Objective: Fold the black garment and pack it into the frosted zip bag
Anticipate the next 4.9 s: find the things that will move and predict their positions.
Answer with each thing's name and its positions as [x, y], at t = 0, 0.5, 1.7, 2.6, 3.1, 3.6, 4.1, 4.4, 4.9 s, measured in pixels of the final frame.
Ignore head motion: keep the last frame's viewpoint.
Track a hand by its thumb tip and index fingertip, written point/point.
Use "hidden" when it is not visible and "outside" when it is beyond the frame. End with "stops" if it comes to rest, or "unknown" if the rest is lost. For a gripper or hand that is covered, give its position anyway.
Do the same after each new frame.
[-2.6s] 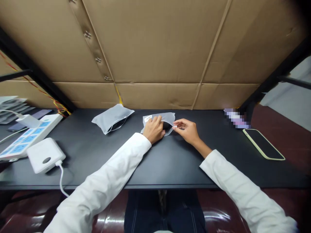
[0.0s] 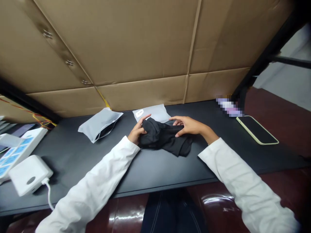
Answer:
black garment: [164, 137] [163, 135] [160, 138] [163, 137] [163, 138] [172, 144] [169, 141] [169, 143] [173, 154]
left hand: [146, 131]/[150, 115] [147, 130]/[143, 138] [144, 134]/[140, 136] [146, 139]/[134, 138] [141, 123]/[132, 116] [161, 144]/[166, 142] [160, 148]/[163, 151] [167, 163]/[166, 149] [166, 144]/[161, 138]
right hand: [176, 137]/[169, 121] [179, 121]/[178, 116] [178, 125]/[177, 120] [179, 120]/[185, 120] [182, 133]/[179, 127] [183, 135]/[172, 132] [169, 136]/[168, 130] [169, 135]/[168, 131] [172, 147]/[165, 134]

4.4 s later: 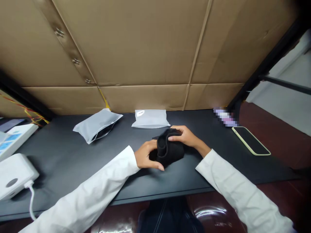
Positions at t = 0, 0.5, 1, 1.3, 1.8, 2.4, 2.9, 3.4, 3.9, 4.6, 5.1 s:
black garment: [169, 148] [172, 160] [174, 132] [178, 120] [153, 144] [158, 136] [161, 131] hidden hidden hidden hidden
frosted zip bag with white label: [151, 118] [151, 118] [151, 119] [153, 122] [166, 126] [162, 124] [159, 125] [158, 126] [155, 125] stops
left hand: [167, 168]/[166, 154] [166, 150]/[161, 143] [142, 124]/[143, 119] [142, 128]/[148, 127] [153, 136]/[158, 124] [151, 135]/[164, 126] [156, 136]/[158, 129] [153, 134]/[154, 136] [150, 134]/[157, 133] [162, 139]/[160, 138] [162, 136]/[161, 136]
right hand: [169, 140]/[168, 136] [171, 152]/[165, 139] [176, 125]/[174, 123] [179, 123]/[183, 115] [161, 145]/[151, 142] [160, 130]/[160, 123] [164, 133]/[164, 121] [169, 134]/[167, 130] [167, 136]/[166, 132] [164, 137]/[161, 139] [166, 135]/[164, 134]

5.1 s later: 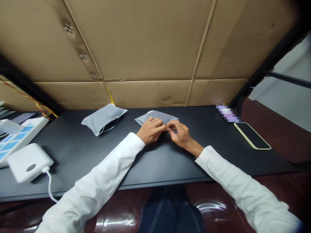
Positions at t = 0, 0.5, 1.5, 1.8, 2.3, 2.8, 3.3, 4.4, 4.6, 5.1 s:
frosted zip bag with white label: [157, 118] [167, 114] [165, 116] [164, 115] [166, 117] [169, 118] [168, 118] [166, 118] stops
left hand: [165, 129]/[164, 129] [147, 119]/[147, 121] [154, 127]/[151, 129] [153, 126]/[150, 127] [150, 126]/[153, 124] [161, 132]/[158, 135] [162, 133]/[161, 137] [156, 127]/[155, 128] [158, 131]/[157, 131] [154, 125]/[155, 128]
right hand: [169, 128]/[168, 127] [187, 113]/[188, 111] [175, 123]/[176, 113] [174, 125]/[173, 114] [178, 125]/[176, 115] [164, 134]/[162, 134] [166, 134]/[166, 135] [180, 126]/[179, 126] [179, 127]/[178, 128] [182, 123]/[179, 121]

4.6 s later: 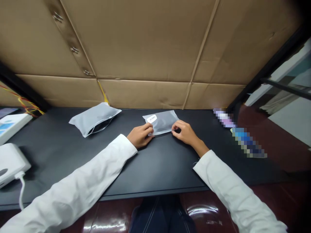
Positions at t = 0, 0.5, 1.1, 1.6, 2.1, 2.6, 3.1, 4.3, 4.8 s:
black garment: hidden hidden [164, 128] [162, 128] [159, 132] [168, 144] [158, 132] [162, 143] [160, 143]
frosted zip bag with white label: [161, 122] [161, 120] [160, 121] [159, 121] [156, 124] [156, 123] [167, 114] stops
left hand: [153, 135]/[152, 134] [149, 128]/[149, 131] [152, 132]/[149, 129] [148, 129]/[157, 128] [155, 132]/[156, 128] [160, 154]/[164, 146] [152, 131]/[151, 125] [143, 139]/[141, 139] [142, 138]/[145, 139]
right hand: [175, 131]/[173, 132] [178, 127]/[175, 125] [179, 127]/[178, 122] [174, 125]/[178, 121] [166, 135]/[164, 133] [177, 124]/[174, 122] [182, 121]/[182, 119] [178, 131]/[174, 123] [179, 132]/[177, 124]

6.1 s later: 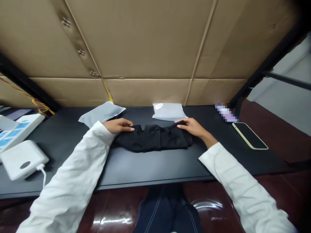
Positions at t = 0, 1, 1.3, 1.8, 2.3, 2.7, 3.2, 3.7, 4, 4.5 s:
black garment: [155, 138] [160, 138] [167, 135] [168, 134] [164, 135] [161, 133] [167, 132] [178, 138] [171, 147] [164, 148]
left hand: [136, 132]/[130, 134] [144, 129]/[139, 126] [154, 134]/[151, 125] [157, 136]/[154, 124] [148, 133]/[135, 135] [153, 128]/[145, 124] [163, 141]/[167, 129] [154, 140]/[164, 135] [150, 141]/[164, 129] [160, 154]/[168, 136]
right hand: [177, 126]/[174, 123] [180, 122]/[178, 121] [185, 121]/[184, 122] [182, 123]/[189, 117] [181, 120]/[186, 112] [160, 147]/[155, 134] [169, 141]/[165, 132] [187, 131]/[184, 127] [187, 142]/[175, 136] [174, 147]/[171, 147]

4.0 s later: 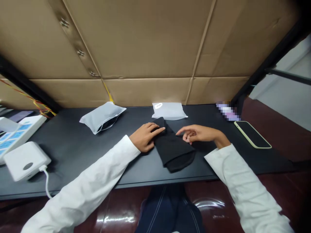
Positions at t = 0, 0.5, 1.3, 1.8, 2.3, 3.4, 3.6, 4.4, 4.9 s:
black garment: [173, 147] [165, 148] [169, 138] [168, 140] [168, 140] [166, 141] [166, 141] [173, 134] [199, 99]
left hand: [151, 141]/[164, 128] [161, 154]/[169, 136] [164, 136]/[163, 132] [164, 135]/[161, 133] [166, 132]/[161, 136] [163, 129]/[159, 130] [164, 130]/[161, 131] [159, 121]/[162, 116] [157, 117]/[163, 116]
right hand: [188, 142]/[176, 136] [175, 147]/[172, 147] [171, 137]/[169, 122] [176, 141]/[174, 132] [177, 136]/[180, 133] [175, 133]/[176, 128] [175, 133]/[175, 130] [173, 128]/[171, 126] [195, 103]/[198, 99]

